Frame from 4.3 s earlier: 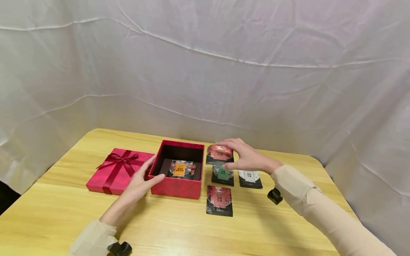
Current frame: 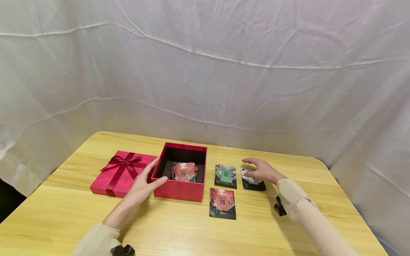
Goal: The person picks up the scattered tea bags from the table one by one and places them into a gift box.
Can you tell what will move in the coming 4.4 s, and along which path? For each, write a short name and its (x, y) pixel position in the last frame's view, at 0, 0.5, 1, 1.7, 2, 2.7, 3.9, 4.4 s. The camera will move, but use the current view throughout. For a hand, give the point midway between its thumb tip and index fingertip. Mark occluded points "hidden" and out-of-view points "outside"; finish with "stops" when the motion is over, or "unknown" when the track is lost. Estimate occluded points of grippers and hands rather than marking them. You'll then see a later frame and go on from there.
white and black tea bag: (252, 181) (252, 181) (253, 180) (253, 180) (253, 180) (253, 179) (245, 177) (242, 176)
right hand: (244, 167) (253, 174) (255, 180) (254, 180) (254, 180) (255, 176) (247, 177) (243, 176)

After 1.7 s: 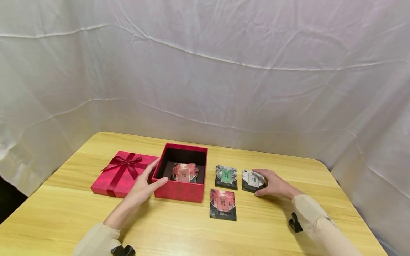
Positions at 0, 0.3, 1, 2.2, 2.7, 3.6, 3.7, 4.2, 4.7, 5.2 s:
white and black tea bag: (254, 181) (253, 181) (254, 180) (246, 178) (242, 177) (233, 172) (232, 171) (225, 163) (215, 159) (206, 159)
right hand: (254, 181) (254, 181) (255, 177) (247, 178) (244, 177) (235, 172) (234, 171) (227, 164) (217, 160) (207, 159)

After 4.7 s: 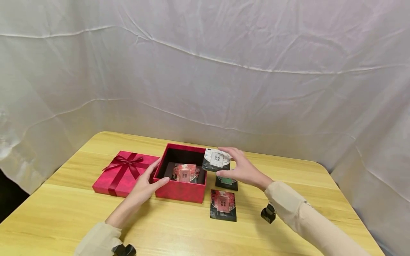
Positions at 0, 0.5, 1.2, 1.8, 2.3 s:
white and black tea bag: (217, 160) (207, 159) (198, 157) (191, 157) (190, 158)
right hand: (218, 160) (208, 160) (199, 157) (193, 156) (191, 157)

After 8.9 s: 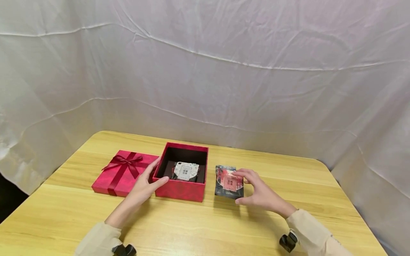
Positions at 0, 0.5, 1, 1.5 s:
red and black tea bag: (229, 184) (229, 179) (227, 173) (219, 169)
right hand: (235, 187) (235, 182) (232, 175) (225, 171)

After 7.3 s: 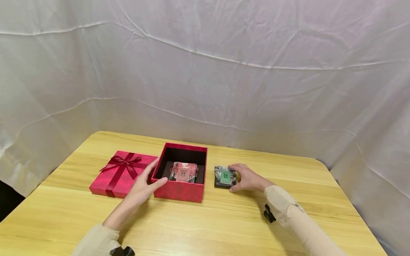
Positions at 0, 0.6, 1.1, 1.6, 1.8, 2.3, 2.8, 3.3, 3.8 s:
green and black tea bag: (226, 177) (224, 176) (226, 175) (229, 173) stops
right hand: (230, 178) (229, 177) (231, 175) (234, 174) (235, 174) stops

